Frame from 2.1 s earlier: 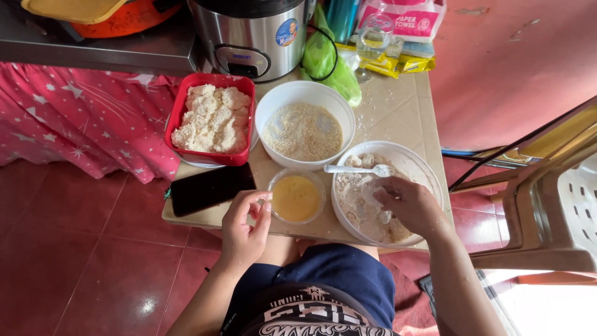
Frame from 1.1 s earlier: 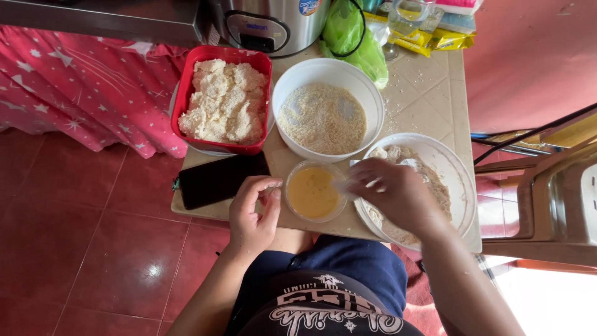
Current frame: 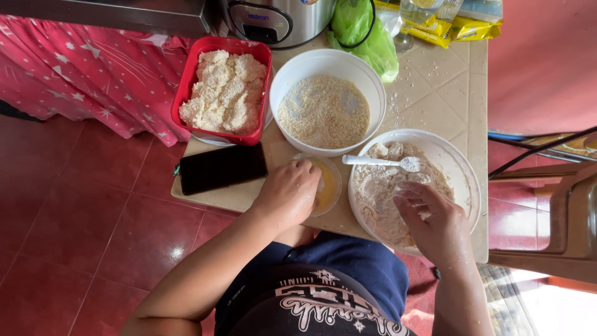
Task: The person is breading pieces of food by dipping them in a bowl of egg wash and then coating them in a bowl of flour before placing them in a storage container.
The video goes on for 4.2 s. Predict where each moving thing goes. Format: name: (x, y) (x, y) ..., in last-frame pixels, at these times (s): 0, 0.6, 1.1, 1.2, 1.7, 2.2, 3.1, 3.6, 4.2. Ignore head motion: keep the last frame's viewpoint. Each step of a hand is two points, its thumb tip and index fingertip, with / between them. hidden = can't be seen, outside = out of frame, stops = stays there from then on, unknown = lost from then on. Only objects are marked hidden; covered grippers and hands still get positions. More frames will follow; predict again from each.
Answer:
left hand: (316, 200)/(311, 182) (311, 193)/(319, 178) (301, 181)/(313, 172) (306, 187)/(314, 183) (313, 198)/(313, 192) (324, 194)/(322, 180) (316, 196)/(315, 188) (293, 191)/(298, 197) (305, 182)/(304, 182)
right hand: (400, 202)/(403, 191) (402, 207)/(402, 193) (381, 190)/(380, 174) (382, 193)/(383, 180) (382, 193)/(381, 180) (380, 192)/(379, 179) (377, 193)/(375, 180) (379, 193)/(377, 182) (382, 195)/(381, 185)

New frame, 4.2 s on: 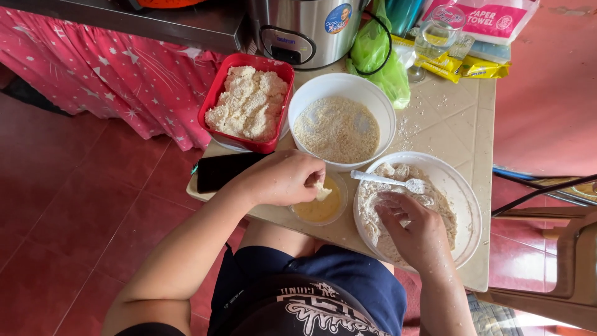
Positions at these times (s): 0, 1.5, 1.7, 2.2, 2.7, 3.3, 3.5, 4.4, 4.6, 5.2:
small floured food piece: (322, 192) (321, 143) stops
small floured food piece: hidden hidden hidden (413, 211) (409, 210) (412, 204) (407, 206) (412, 210) (413, 207) (308, 205)
left hand: (311, 189)/(310, 189) (310, 132)/(318, 134) (323, 126)/(335, 110) (310, 158)/(315, 143) (310, 160)/(315, 147) (310, 159)/(314, 148) (309, 158)/(313, 147) (304, 157)/(307, 147) (304, 158)/(307, 147) (282, 157)/(286, 147)
right hand: (383, 210)/(383, 200) (433, 202)/(442, 177) (410, 226)/(420, 200) (414, 208)/(407, 199) (417, 209)/(410, 204) (424, 212)/(429, 201) (415, 209)/(419, 198) (415, 220)/(416, 202) (425, 221)/(423, 201) (311, 204)/(310, 197)

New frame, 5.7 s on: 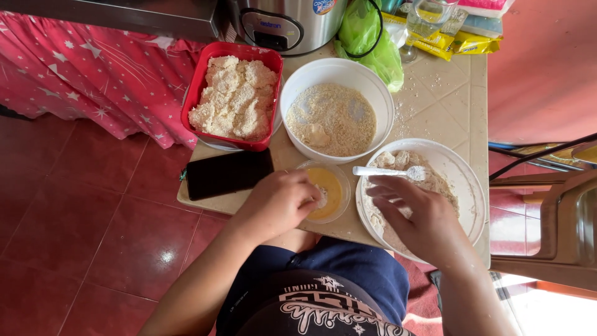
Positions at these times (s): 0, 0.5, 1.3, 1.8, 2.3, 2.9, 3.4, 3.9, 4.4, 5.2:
left hand: (316, 202)/(314, 201) (311, 190)/(313, 183) (318, 199)/(317, 188) (328, 205)/(324, 198) (310, 180)/(310, 183) (303, 185)/(308, 194) (303, 180)/(310, 181) (310, 185)/(311, 189) (309, 182)/(308, 187) (317, 178)/(317, 185)
right hand: (377, 204)/(370, 180) (404, 214)/(406, 199) stops

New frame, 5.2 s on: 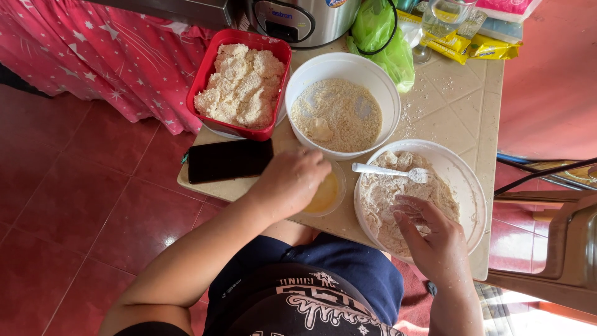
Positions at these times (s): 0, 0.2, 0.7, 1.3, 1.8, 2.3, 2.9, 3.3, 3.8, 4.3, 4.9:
small floured food piece: (316, 186) (315, 187) (314, 189) hidden hidden hidden (320, 177) (321, 178) (315, 185) (343, 106) (344, 113)
left hand: (317, 171)/(316, 178) (304, 190)/(305, 202) (311, 189)/(311, 182) (312, 191)/(317, 181) (308, 192)/(308, 191) (309, 199)/(307, 197) (313, 181)/(309, 178) (315, 178)/(310, 174) (309, 189)/(303, 184) (336, 106)/(332, 104) (338, 119)/(357, 110)
right hand: (401, 217)/(404, 203) (400, 217)/(401, 203) (401, 217)/(403, 203) (400, 217)/(402, 204) (399, 218)/(403, 204) (400, 217)/(403, 203) (401, 217)/(402, 202) (401, 217)/(402, 202) (401, 217)/(402, 204) (401, 218)/(400, 203) (430, 199)/(436, 179)

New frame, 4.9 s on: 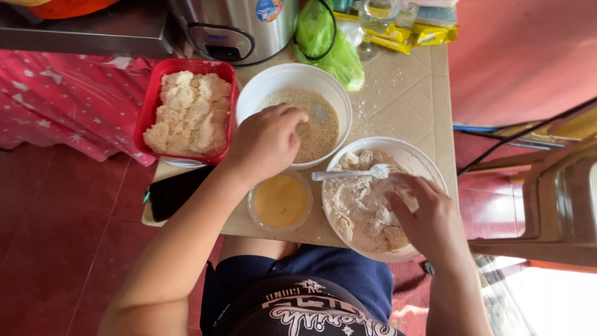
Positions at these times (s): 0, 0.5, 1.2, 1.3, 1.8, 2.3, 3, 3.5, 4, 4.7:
small floured food piece: hidden (386, 216) (398, 191) (398, 188) (396, 183) (272, 206) (273, 197) (279, 192) (282, 201) (285, 207)
left hand: (289, 132)/(306, 120) (261, 201)/(262, 192) (257, 201)/(258, 194) (256, 202)/(258, 194) (254, 202)/(256, 195) (227, 204)/(229, 197) (275, 206)/(268, 209) (268, 193)/(268, 197) (266, 194)/(270, 201) (262, 199)/(272, 204)
right hand: (391, 195)/(394, 175) (379, 229)/(381, 207) (392, 199)/(392, 178) (395, 195)/(396, 177) (394, 192)/(397, 173) (274, 206)/(270, 196) (352, 215)/(351, 199) (367, 216)/(373, 201) (367, 218)/(373, 205) (368, 219)/(371, 205)

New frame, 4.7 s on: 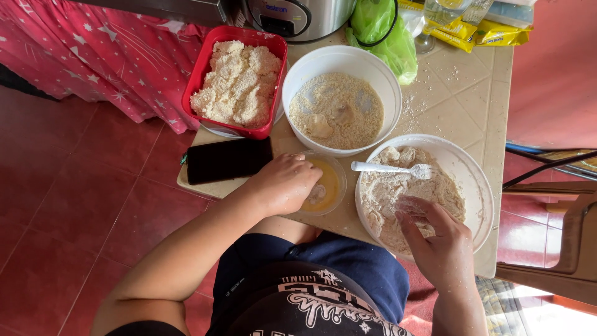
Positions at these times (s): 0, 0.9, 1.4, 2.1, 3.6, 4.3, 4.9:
small floured food piece: (317, 192) (313, 182) (318, 178) (325, 172) (343, 122) (359, 124) (370, 126)
left hand: (296, 181)/(304, 187) (311, 178)/(311, 178) (318, 182)/(314, 179) (319, 171)/(316, 171) (339, 121)/(334, 121) (354, 99)/(387, 91) (297, 176)/(304, 165)
right hand: (403, 218)/(409, 204) (404, 217)/(408, 202) (405, 217)/(408, 203) (406, 218)/(407, 203) (405, 217)/(410, 202) (410, 215)/(411, 199) (406, 236)/(407, 209)

